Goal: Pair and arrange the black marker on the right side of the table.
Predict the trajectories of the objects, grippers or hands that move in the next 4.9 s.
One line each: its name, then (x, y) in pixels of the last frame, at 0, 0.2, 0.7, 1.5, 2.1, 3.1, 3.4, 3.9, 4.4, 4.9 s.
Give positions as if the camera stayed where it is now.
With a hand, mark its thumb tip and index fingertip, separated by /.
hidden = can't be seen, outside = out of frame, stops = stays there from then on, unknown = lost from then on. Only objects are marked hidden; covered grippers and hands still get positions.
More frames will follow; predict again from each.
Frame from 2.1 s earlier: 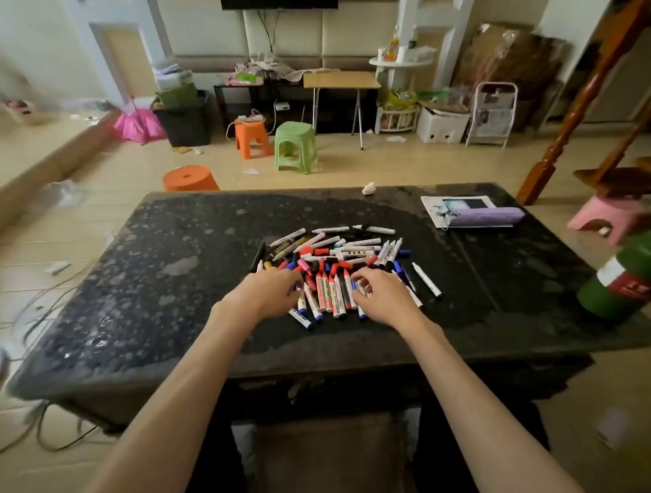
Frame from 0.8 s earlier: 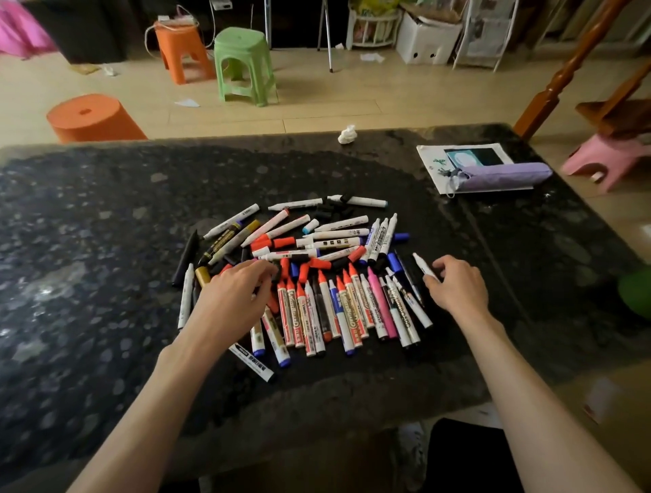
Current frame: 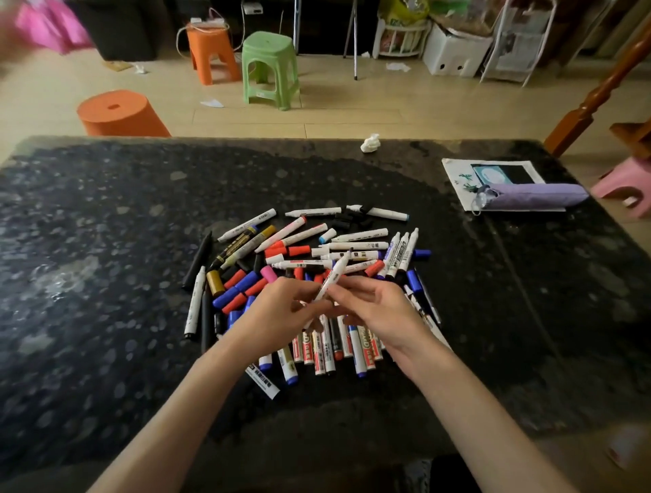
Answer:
white marker with black lettering: (331, 278) (283, 255) (240, 259) (285, 264) (281, 267) (281, 274) (280, 273) (282, 280) (291, 281) (301, 276)
black marker cap: hidden hidden hidden (340, 261) (328, 261) (345, 262) (337, 266) (320, 276) (328, 275) (330, 260)
left hand: (330, 301)/(338, 297) (278, 271)/(283, 278) (240, 261)/(244, 258) (270, 271)/(277, 261) (276, 271)/(285, 261) (277, 275)/(284, 265) (279, 274)/(286, 266) (287, 281)/(295, 269) (294, 281)/(303, 280) (297, 277)/(304, 291)
right hand: (329, 290)/(327, 280) (335, 292)/(334, 279) (309, 266)/(314, 251) (337, 267)/(326, 249) (327, 268)/(324, 251) (341, 265)/(345, 255) (337, 274)/(339, 259) (319, 285)/(313, 266) (313, 281)/(311, 276) (320, 265)/(317, 266)

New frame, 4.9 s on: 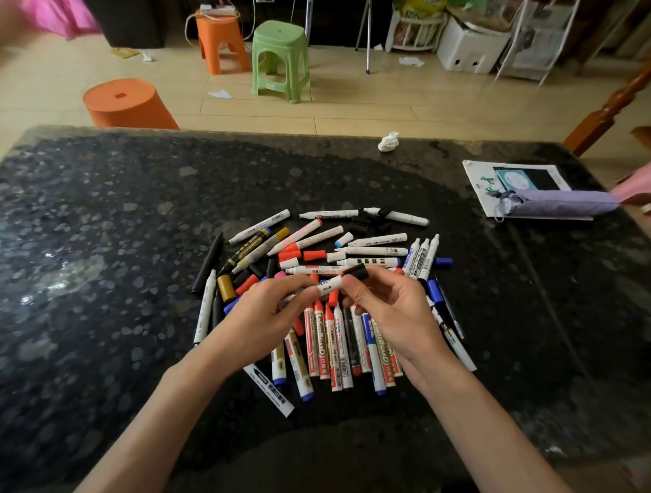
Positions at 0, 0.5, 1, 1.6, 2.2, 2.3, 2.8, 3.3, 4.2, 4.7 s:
white marker with black lettering: (322, 288) (300, 270) (294, 264) (297, 245) (304, 261) (307, 262) (309, 268) (315, 277) (449, 309) (511, 325)
black marker cap: (355, 272) (364, 287) hidden hidden hidden hidden hidden hidden hidden hidden
short black marker cap: (384, 211) (384, 211) (384, 211) (385, 208) (387, 254) (381, 255) (357, 261) (352, 271) (460, 263) (491, 296)
left hand: (319, 289)/(325, 304) (294, 275)/(302, 288) (289, 267)/(295, 278) (289, 259)/(296, 237) (297, 268)/(307, 254) (300, 268)/(309, 253) (301, 273)/(313, 260) (306, 280)/(320, 269) (358, 301)/(367, 277) (381, 296)/(393, 280)
right hand: (345, 278)/(340, 278) (355, 297)/(358, 288) (368, 250)/(366, 243) (388, 216)/(382, 199) (384, 251)/(381, 243) (383, 257)/(379, 245) (361, 268)/(359, 252) (353, 275)/(351, 261) (444, 282)/(447, 279) (496, 313)/(510, 312)

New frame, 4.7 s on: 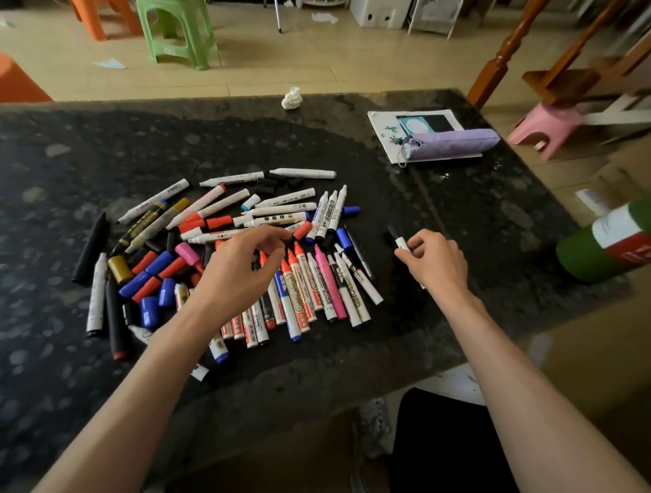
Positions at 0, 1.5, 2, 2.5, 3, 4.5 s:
all-black marker: (359, 253) (238, 249) (168, 232) (163, 232) (178, 217) (187, 226)
long black marker cap: hidden hidden hidden hidden (268, 181) (249, 215)
left hand: (279, 247)/(290, 230) (244, 240)/(245, 256) (163, 227)/(171, 237) (155, 224)/(168, 233) (163, 220)/(171, 212) (174, 225)/(180, 211)
right hand: (398, 248)/(410, 246) (277, 266)/(272, 257) (294, 239)/(291, 230) (241, 234)/(237, 221) (263, 183)/(265, 170) (249, 220)/(238, 199)

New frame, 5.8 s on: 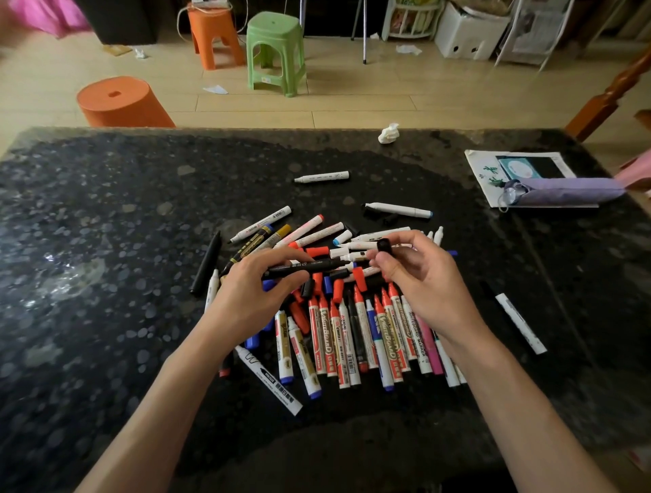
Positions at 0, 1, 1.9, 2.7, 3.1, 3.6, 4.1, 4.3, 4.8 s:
all-black marker: (305, 267) (308, 278) (347, 283) (511, 316) (520, 312) (512, 323) stops
long black marker cap: (384, 247) (356, 267) (381, 256) (478, 290) (490, 287) (484, 290) stops
grey and black marker: hidden hidden (457, 329) (457, 329) (457, 329) (459, 331) (382, 305) (333, 266) (252, 222)
left hand: (303, 273)/(312, 256) (312, 280)/(322, 264) (343, 285)/(347, 260) (409, 294)/(416, 274) (389, 287)/(402, 272) (379, 281)/(389, 267) (383, 286)/(381, 304) (333, 251)/(337, 273) (249, 224)/(263, 241)
right hand: (377, 257)/(378, 242) (361, 272)/(353, 254) (348, 265)/(344, 262) (480, 303)/(506, 290) (495, 296)/(515, 286) (453, 327)/(461, 316) (382, 305)/(378, 291) (351, 272)/(346, 263) (318, 191)/(318, 167)

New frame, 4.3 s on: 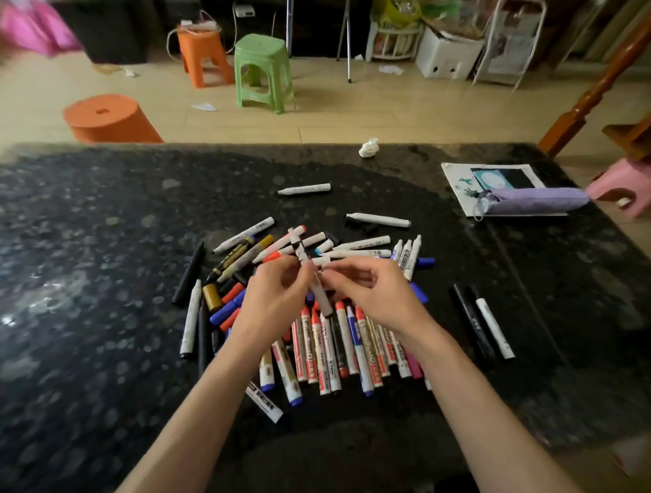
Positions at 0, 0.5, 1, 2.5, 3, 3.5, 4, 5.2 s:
slim white marker with small print: (305, 189) (305, 189) (311, 200) (336, 350) stops
grey and black marker: (310, 272) (229, 231) (222, 229) (298, 285) (318, 296) (308, 289) (306, 291) (313, 298)
glossy black marker cap: hidden hidden hidden hidden (388, 288) (379, 286) (376, 287) (366, 290)
left hand: (310, 258)/(315, 279) (228, 233)/(241, 250) (221, 233)/(236, 242) (306, 284)/(307, 274) (325, 301)/(328, 284) (311, 291)/(318, 278) (310, 297)/(314, 279) (329, 303)/(332, 287)
right hand: (328, 278)/(323, 269) (299, 202)/(300, 179) (304, 200)/(304, 193) (402, 295)/(397, 278) (386, 295)/(378, 278) (372, 294)/(377, 280) (374, 297)/(364, 272) (354, 299)/(354, 283)

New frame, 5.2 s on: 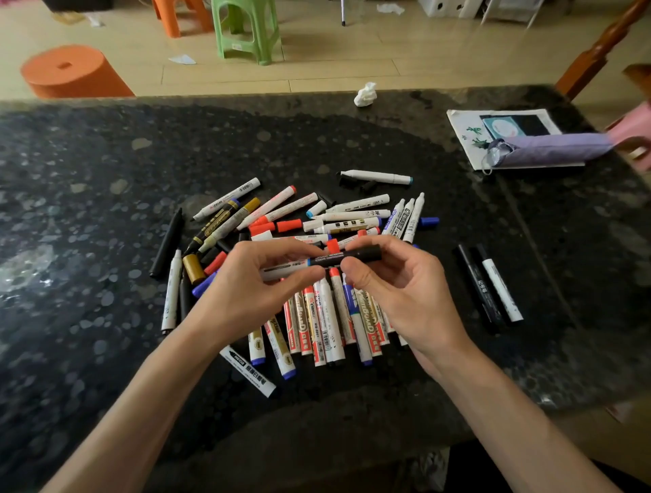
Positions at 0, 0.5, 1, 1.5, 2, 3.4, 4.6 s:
grey and black marker: (300, 266) (462, 293) (465, 291) (470, 289) (475, 287) (475, 287) hidden
glossy black marker cap: (363, 254) (450, 246) (448, 265) (455, 260) (455, 260) (455, 260) hidden
white marker with bold black print: (431, 311) (431, 311) (431, 311) (433, 314) (367, 277) (281, 231) (299, 238)
left hand: (321, 271)/(324, 253) (362, 277)/(364, 246) (351, 271)/(360, 245) (347, 270)/(358, 248) (368, 275)/(367, 253) (279, 230)/(285, 224) (300, 240)/(309, 223)
right hand: (349, 265)/(349, 247) (445, 248)/(456, 242) (451, 263)/(468, 249) (421, 303)/(434, 308) (370, 265)/(371, 269) (365, 207)/(366, 196) (378, 208)/(379, 197)

